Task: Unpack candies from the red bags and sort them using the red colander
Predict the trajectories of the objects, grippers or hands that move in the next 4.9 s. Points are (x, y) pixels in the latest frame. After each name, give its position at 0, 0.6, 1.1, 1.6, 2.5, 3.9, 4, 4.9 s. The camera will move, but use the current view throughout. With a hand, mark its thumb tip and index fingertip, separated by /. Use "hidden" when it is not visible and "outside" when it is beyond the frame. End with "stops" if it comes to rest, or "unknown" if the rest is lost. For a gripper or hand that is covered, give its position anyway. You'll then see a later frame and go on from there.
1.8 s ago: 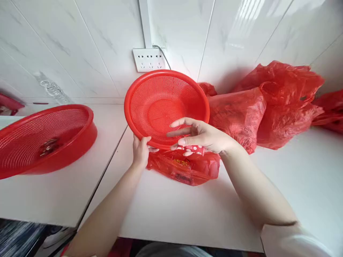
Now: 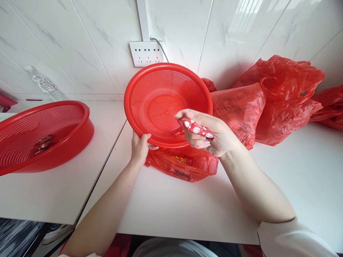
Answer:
small red colander: (168, 106) (168, 106) (168, 106) (171, 105) (173, 103) (176, 102) (174, 103) (167, 106)
red polka-dot candy packet: (195, 128) (188, 141) (178, 132) (188, 166) stops
right hand: (188, 113)/(179, 118) (180, 127)/(174, 126) (179, 136)/(171, 129) (182, 135)/(177, 135) (178, 131)/(173, 124) (174, 139)/(169, 139) (174, 138)/(172, 137) (180, 151)/(175, 153)

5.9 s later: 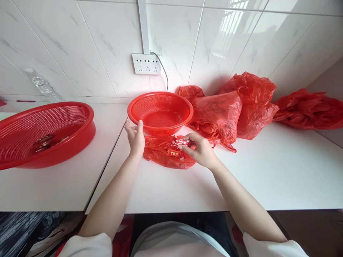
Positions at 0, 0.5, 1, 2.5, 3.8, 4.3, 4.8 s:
small red colander: (160, 114) (149, 105) stops
large red colander: (46, 136) (46, 136) (46, 136) (46, 136) (92, 90) (30, 162) (62, 128)
red polka-dot candy packet: (180, 142) (172, 141) (173, 139) (187, 151) stops
left hand: (142, 121)/(136, 118) (175, 143)/(167, 146) (176, 144)/(176, 139) (139, 148)/(143, 141) unknown
right hand: (180, 146)/(181, 142) (176, 147)/(177, 138) (184, 145)/(180, 143) (191, 156)/(186, 157) (169, 114)/(169, 106) (100, 152)/(99, 141) (99, 150)/(94, 130)

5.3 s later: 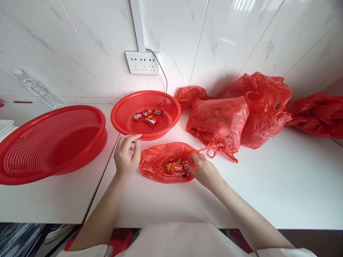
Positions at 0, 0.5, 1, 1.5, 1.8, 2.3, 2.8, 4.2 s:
red plastic bag with a few candies: (169, 163) (169, 163) (169, 163) (169, 163) (169, 163) (169, 163) (169, 163) (168, 155)
red polka-dot candy packet: (187, 168) (188, 146) (173, 144) (169, 150) (169, 150) (173, 141) (171, 146) (173, 148)
left hand: (139, 143)/(141, 135) (187, 154)/(186, 135) (171, 136)/(171, 154) (178, 158)/(172, 163) (177, 158)/(171, 164) (175, 147)/(181, 148) (179, 164)/(171, 167) (136, 141)/(138, 147)
right hand: (188, 165)/(189, 164) (185, 148)/(184, 141) (183, 138)/(190, 150) (183, 148)/(192, 158) (182, 150)/(191, 160) (180, 147)/(181, 152) (178, 148)/(173, 141) (204, 145)/(202, 141)

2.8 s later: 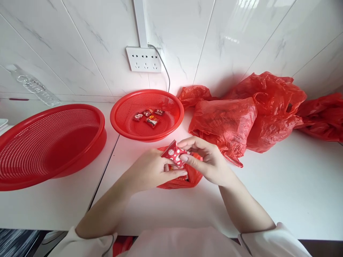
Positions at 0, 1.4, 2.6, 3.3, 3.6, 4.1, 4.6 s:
red plastic bag with a few candies: (180, 176) (172, 162) (172, 180) (176, 188) (177, 187) (173, 182) (162, 166)
red polka-dot candy packet: (176, 153) (175, 153) (165, 151) (172, 163) (174, 159) (174, 156) (156, 170)
left hand: (183, 172)/(174, 176) (137, 146)/(138, 152) (165, 162)/(162, 150) (167, 167)/(170, 167) (169, 164)/(166, 169) (167, 160)/(164, 165) (140, 152)/(142, 159)
right hand: (184, 156)/(178, 147) (210, 151)/(207, 146) (167, 154)/(163, 145) (171, 177)/(163, 155) (172, 173)/(162, 152) (172, 168)/(167, 155) (177, 171)/(178, 166)

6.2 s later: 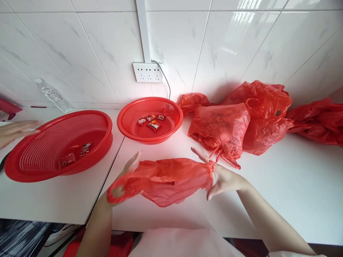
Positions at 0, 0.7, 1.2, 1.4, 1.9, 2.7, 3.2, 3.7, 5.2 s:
red plastic bag with a few candies: (167, 181) (178, 157) (180, 138) (178, 140) (167, 141) (169, 141) (183, 146) (170, 156) (167, 150)
right hand: (210, 200)/(196, 152) (201, 119)/(205, 131) (215, 129)/(215, 128) (213, 138)/(212, 119) (197, 135)/(197, 131) (189, 128)/(183, 131) (177, 154)/(183, 152) (192, 137)/(188, 137) (178, 143)/(175, 141)

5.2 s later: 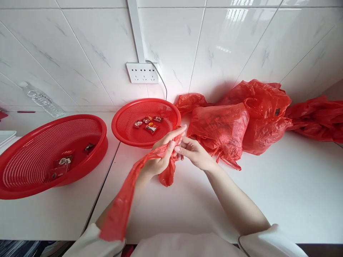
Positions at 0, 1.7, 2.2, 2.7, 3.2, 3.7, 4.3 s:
small red colander: (146, 123) (146, 123) (146, 123) (145, 131) (132, 120) stops
red plastic bag with a few candies: (166, 164) hidden (322, 160) stops
small crumpled red plastic bag: (190, 102) (190, 102) (190, 102) (190, 102) (187, 97) (173, 129) (167, 145)

